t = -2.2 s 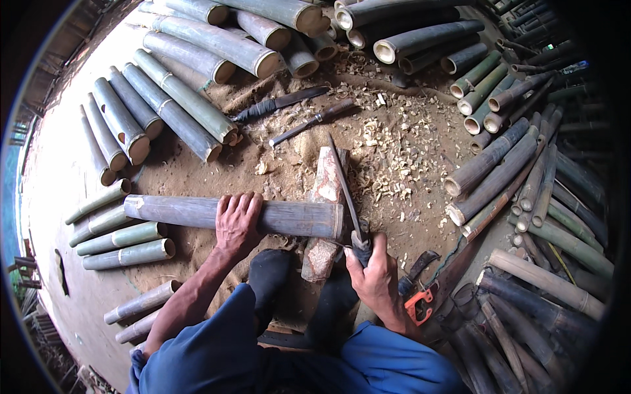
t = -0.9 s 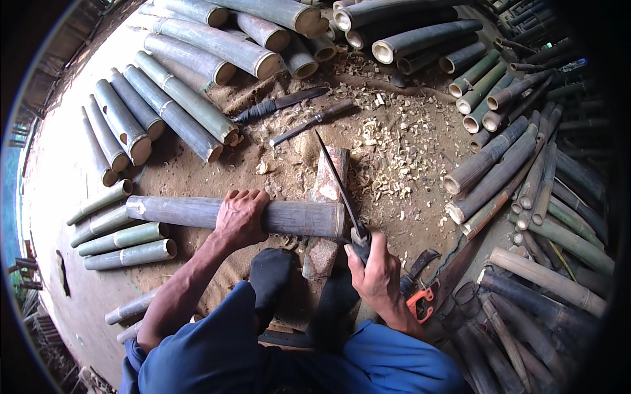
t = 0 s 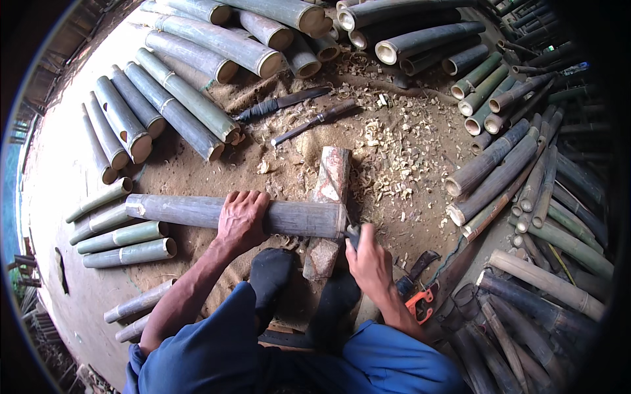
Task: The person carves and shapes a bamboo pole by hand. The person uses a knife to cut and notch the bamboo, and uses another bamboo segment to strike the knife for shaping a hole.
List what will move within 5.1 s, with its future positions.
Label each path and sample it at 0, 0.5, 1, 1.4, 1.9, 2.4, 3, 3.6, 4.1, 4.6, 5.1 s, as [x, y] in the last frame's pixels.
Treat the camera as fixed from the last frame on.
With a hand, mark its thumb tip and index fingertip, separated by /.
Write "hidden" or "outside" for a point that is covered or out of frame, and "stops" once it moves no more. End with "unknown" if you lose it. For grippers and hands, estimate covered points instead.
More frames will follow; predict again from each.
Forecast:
left hand: [266, 224]/[266, 203] [265, 225]/[264, 206] [262, 223]/[263, 198] [263, 219]/[265, 197] [257, 236]/[260, 203] [262, 233]/[261, 206] [263, 229]/[263, 202] stops

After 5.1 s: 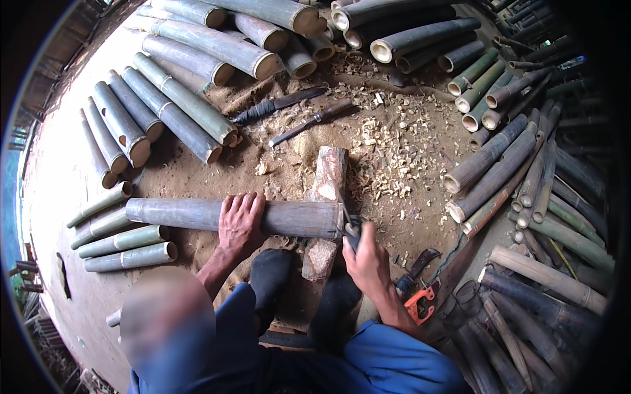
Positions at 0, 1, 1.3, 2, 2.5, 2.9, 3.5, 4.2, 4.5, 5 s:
machete with blue-wrapped handle: [346, 215] [350, 214] [343, 203] [348, 207] [355, 203] [344, 204] [349, 214] [346, 209] [349, 200] [352, 211]

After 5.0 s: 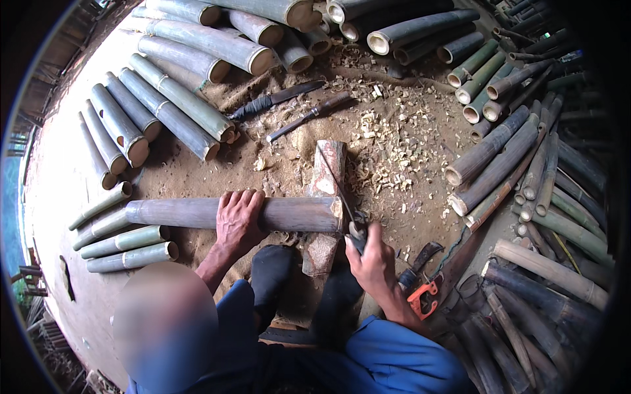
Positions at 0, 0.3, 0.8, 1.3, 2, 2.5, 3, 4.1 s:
grey-purple bamboo pole with trimmed end: [235, 214] [232, 215] [231, 214] [232, 214] [226, 214] [254, 155] [287, 129] [330, 216]
machete with blue-wrapped handle: [347, 205] [341, 194] [344, 208] [345, 211] [394, 195] [410, 214] stops
short wooden log block: [324, 195] [324, 195] [324, 195] [324, 195] [324, 195] [322, 220] [333, 171] [321, 155]
left hand: [264, 223]/[262, 196] [263, 222]/[259, 198] [258, 226]/[259, 199] [258, 226]/[260, 203] [223, 233]/[231, 193] [231, 172]/[226, 139] [300, 149]/[289, 115] [342, 259]/[315, 229]
right hand: [346, 239]/[359, 229] [347, 239]/[360, 228] [343, 242]/[357, 234] [347, 242]/[359, 232] [379, 224]/[403, 213] [319, 242]/[350, 216] [337, 227]/[367, 182] [368, 175]/[370, 140]

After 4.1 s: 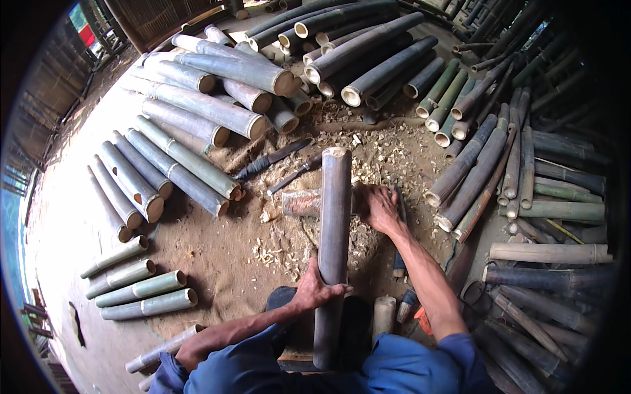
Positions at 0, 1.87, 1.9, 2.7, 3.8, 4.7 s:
grey-purple bamboo pole with trimmed end: [333, 254] [329, 274] [331, 275] [326, 270] [331, 261] [344, 233]
left hand: [348, 289]/[322, 267] [350, 269]/[344, 259] [352, 269]/[345, 259] [362, 271]/[337, 257] [350, 261]/[338, 252] [332, 252]/[318, 244]
right hand: [363, 215]/[361, 184] [333, 382]/[341, 358] [325, 386]/[332, 361] outside/[280, 384] outside outside/[344, 390]

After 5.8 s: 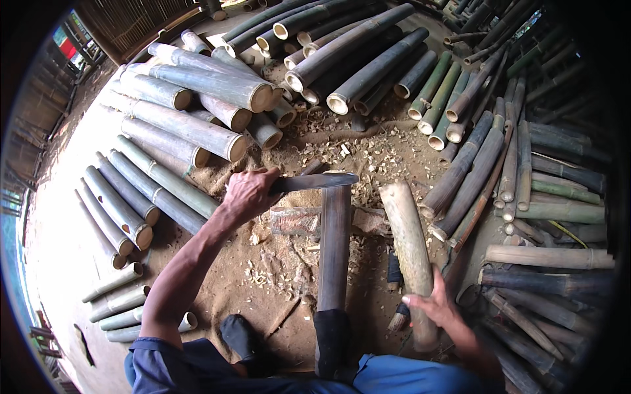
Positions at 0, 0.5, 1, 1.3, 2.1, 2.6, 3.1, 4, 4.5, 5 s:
long knife with dark wrapped handle: [294, 183] [295, 189] [293, 188] [292, 188] [298, 177] [282, 168] [268, 192] [382, 245] [387, 248] [377, 249]
pale bamboo segment mallet: [412, 262] [372, 250] [366, 237] [365, 221] [390, 180] [388, 122] [385, 285] [366, 301] [366, 301] hidden
blue-grey bamboo pole with middle node: [156, 194] [156, 194] [156, 194] [156, 194] [156, 194] [156, 194] [156, 194] [156, 198] [160, 185] [259, 240]
left hand: [281, 191]/[272, 182] [281, 189]/[275, 185] [278, 191]/[268, 189] [271, 189]/[267, 187] [279, 176]/[279, 174] [261, 173]/[259, 170] [271, 218]/[259, 215] [252, 222]/[236, 206] [190, 204]/[194, 202] [327, 287]/[327, 275]
right hand: [406, 298]/[421, 265] [408, 260]/[386, 226] [403, 235]/[382, 208] [393, 205]/[378, 184] [413, 179]/[406, 164] [427, 156]/[433, 130] [368, 313]/[393, 295] [370, 266]/[369, 262] [374, 271]/[374, 267] [384, 254]/[366, 255]

